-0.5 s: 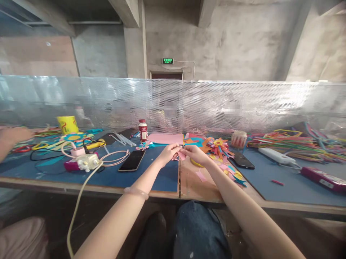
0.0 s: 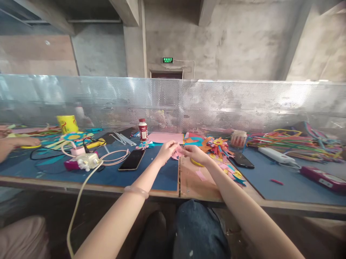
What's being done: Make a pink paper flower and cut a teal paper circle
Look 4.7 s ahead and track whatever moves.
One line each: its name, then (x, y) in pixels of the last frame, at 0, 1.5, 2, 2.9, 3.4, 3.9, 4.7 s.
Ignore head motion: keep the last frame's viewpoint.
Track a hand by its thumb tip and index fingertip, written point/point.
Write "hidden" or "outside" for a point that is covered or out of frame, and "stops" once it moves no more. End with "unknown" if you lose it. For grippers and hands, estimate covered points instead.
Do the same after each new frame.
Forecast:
left hand: (179, 143)/(177, 149) (182, 146)/(182, 142) (182, 148)/(182, 143) (179, 149)/(179, 148) (177, 146)/(180, 148) (180, 151)/(180, 150) (180, 150)/(181, 151)
right hand: (180, 151)/(185, 156) (184, 146)/(181, 142) (183, 149)/(180, 143) (185, 150)/(184, 150) (186, 151)/(183, 149) (183, 151)/(182, 151) (184, 150)/(183, 152)

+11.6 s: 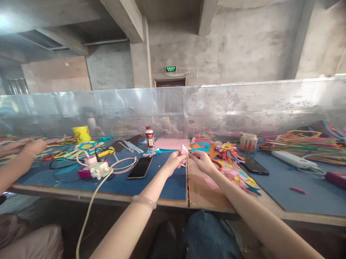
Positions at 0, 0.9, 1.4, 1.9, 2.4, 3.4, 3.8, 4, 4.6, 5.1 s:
left hand: (188, 155)/(188, 156) (189, 156)/(185, 151) (190, 156)/(188, 153) (191, 157)/(189, 155) (189, 152)/(189, 151) (189, 152)/(183, 148) (189, 153)/(180, 149) (189, 154)/(181, 149) (190, 153)/(183, 149) (189, 155)/(184, 148)

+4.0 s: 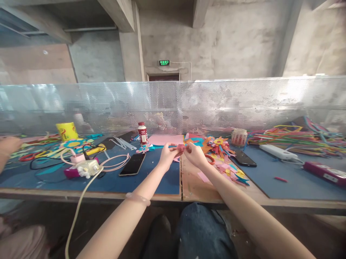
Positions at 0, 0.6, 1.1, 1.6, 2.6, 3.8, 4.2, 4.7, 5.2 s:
left hand: (182, 149)/(175, 145) (183, 148)/(177, 144) (183, 150)/(178, 144) (180, 146)/(181, 145) (182, 147)/(183, 148) (183, 148)/(183, 151) (183, 149)/(184, 149) (181, 148)/(182, 149) (180, 148)/(181, 150)

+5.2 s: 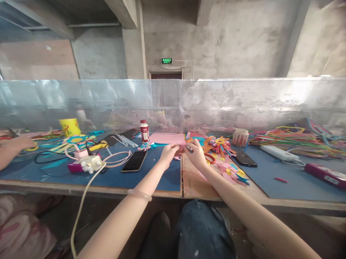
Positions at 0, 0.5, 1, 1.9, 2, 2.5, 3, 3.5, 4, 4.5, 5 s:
right hand: (185, 147)/(183, 148) (185, 146)/(183, 148) (184, 148)/(181, 149) (183, 150)/(180, 151) (183, 150)/(180, 151) (187, 145)/(184, 148) (185, 147)/(183, 148) (183, 150)/(180, 152) (183, 154)/(179, 152) (187, 145)/(185, 145) (186, 146)/(184, 148)

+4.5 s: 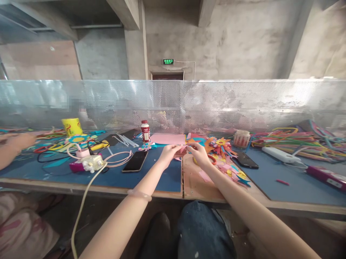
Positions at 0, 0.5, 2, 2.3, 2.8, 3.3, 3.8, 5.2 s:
right hand: (188, 146)/(186, 146) (187, 147)/(185, 149) (185, 149)/(185, 153) (184, 152)/(185, 155) (184, 156)/(184, 157) (184, 151)/(187, 158) (186, 148)/(187, 154) (188, 147)/(186, 146)

